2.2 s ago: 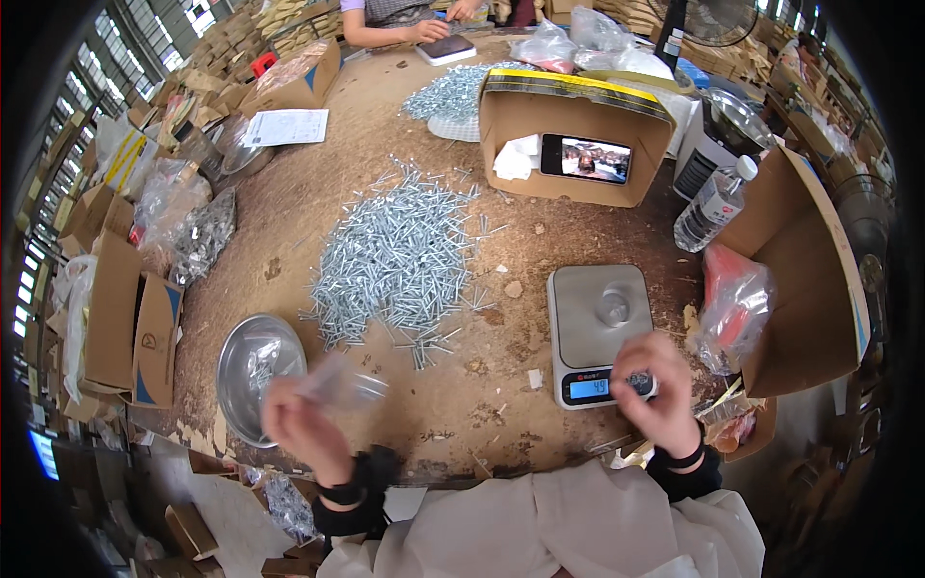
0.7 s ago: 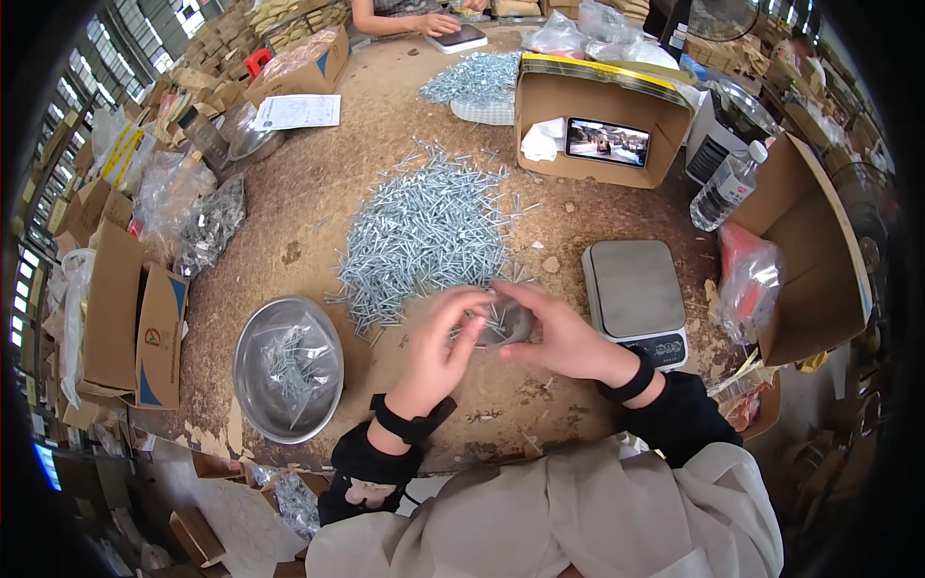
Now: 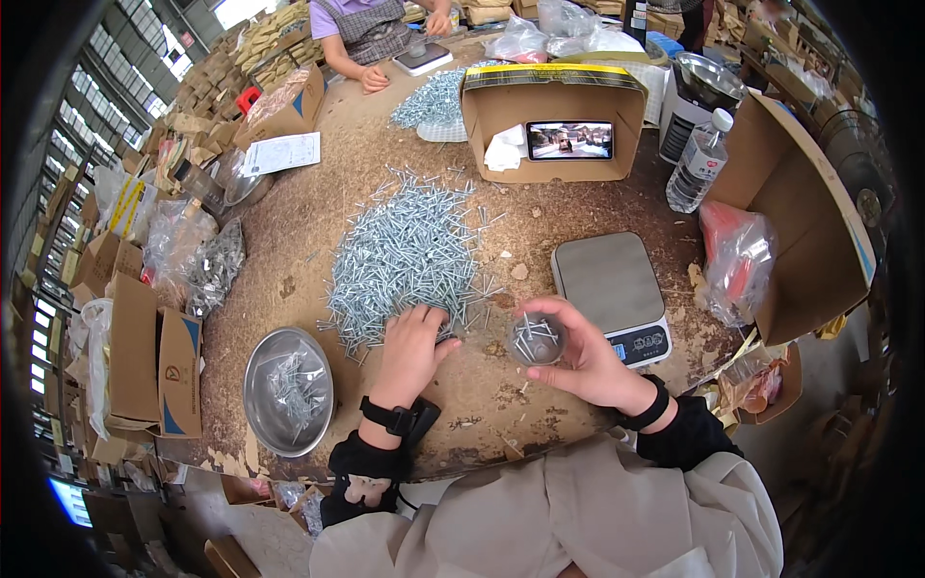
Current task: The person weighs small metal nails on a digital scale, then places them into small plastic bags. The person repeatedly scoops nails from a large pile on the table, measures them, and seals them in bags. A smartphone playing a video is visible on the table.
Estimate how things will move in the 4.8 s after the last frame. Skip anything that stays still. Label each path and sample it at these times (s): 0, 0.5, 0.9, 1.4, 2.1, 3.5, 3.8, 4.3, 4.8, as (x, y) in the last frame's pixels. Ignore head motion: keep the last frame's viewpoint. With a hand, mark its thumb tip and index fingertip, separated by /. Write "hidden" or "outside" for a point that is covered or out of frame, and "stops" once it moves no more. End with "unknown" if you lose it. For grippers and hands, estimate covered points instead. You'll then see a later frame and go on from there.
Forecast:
small clear plastic cup: (538, 340) (540, 344) (526, 354) (581, 309) (599, 293) stops
small clear zip bag: hidden hidden hidden hidden hidden hidden hidden (711, 287) (706, 311)
handful of small silver nails: (532, 341) (534, 344) (521, 354) (581, 308) (599, 294) stops
left hand: (455, 346)/(442, 320) (440, 335)/(438, 327) (471, 324)/(472, 316) (432, 308)/(432, 297) (431, 343)/(422, 330) (420, 260)/(416, 257) (403, 269)/(398, 265) (517, 273)/(515, 264) (593, 346)/(566, 273)
right hand: (527, 375)/(519, 304) (529, 380)/(519, 319) (516, 389)/(505, 327) (569, 340)/(572, 270) (713, 281)/(721, 249) (726, 282)/(730, 254) (720, 270)/(728, 247) (720, 263)/(723, 253) (746, 270)/(741, 272)

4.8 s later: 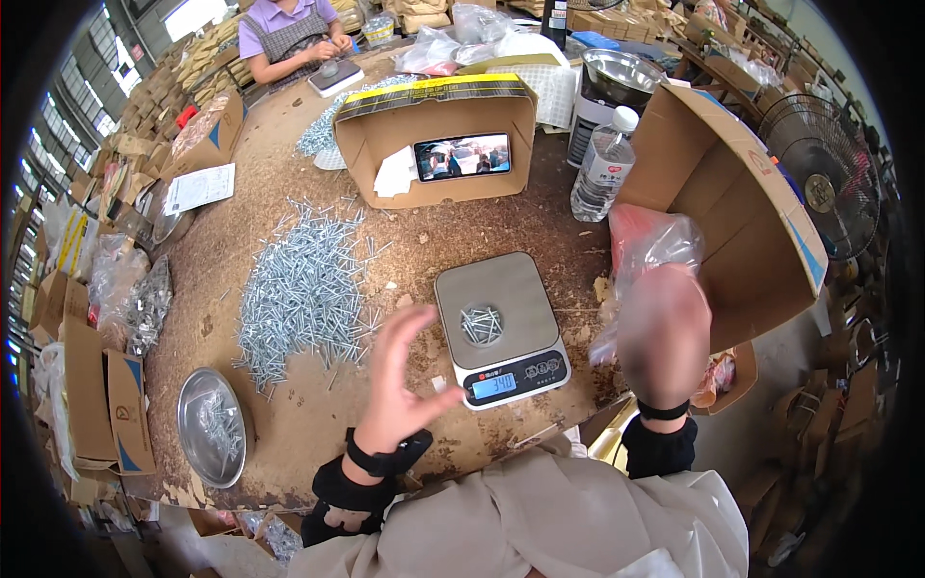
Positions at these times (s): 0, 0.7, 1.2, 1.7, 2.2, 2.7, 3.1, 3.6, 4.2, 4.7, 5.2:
small clear plastic cup: (481, 324) (481, 324) (481, 324) (481, 324) (481, 324) (489, 321) (447, 408) (456, 407) (492, 338) (500, 317) (500, 317)
small clear zip bag: (608, 335) (475, 385) (466, 435) (462, 435) (460, 443) (433, 391) (432, 393) (431, 395) (430, 398) (461, 404) (462, 434)
handful of small silver nails: (481, 324) (481, 324) (481, 324) (481, 324) (481, 324) (487, 321) (436, 403) (434, 404) (431, 405) hidden hidden
left hand: (466, 383)/(433, 309) (436, 400)/(457, 399) (446, 402)/(465, 412) (461, 398)/(470, 411) (464, 432)/(482, 373) (454, 395)/(443, 373) (481, 428)/(474, 379) (482, 434)/(481, 376) (461, 423)/(453, 378) (460, 409)/(453, 400) (455, 430)/(450, 430)
right hand: (656, 288)/(651, 290) (543, 341)/(540, 338) (467, 413)/(457, 393) (467, 417)/(469, 401) (477, 434)/(484, 427) (493, 354)/(488, 275) (447, 433)/(415, 357) (442, 436)/(430, 355) (480, 389)/(466, 342) (468, 410)/(477, 405) (464, 434)/(468, 425)

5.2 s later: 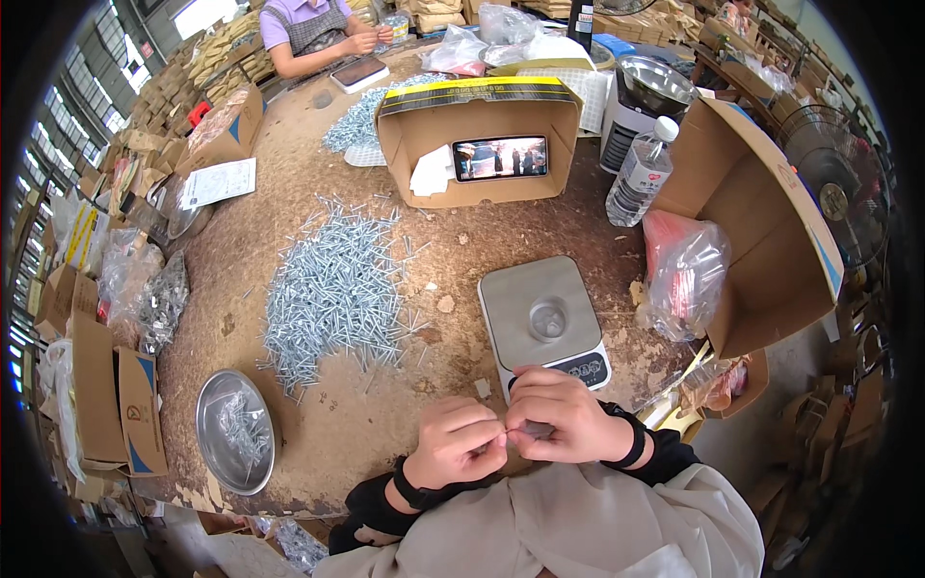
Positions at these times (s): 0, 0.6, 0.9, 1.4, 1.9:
small clear zip bag: (510, 436) (486, 437) (485, 443) (475, 460) (464, 475)
left hand: (503, 433)/(498, 433) (458, 430)/(456, 428) (463, 443)/(462, 439) (490, 461)/(486, 462) (422, 474)/(416, 472)
right hand: (512, 437)/(517, 428) (516, 440)/(528, 433) (511, 446)/(523, 439) (505, 467)/(514, 457) (504, 479)/(514, 468)

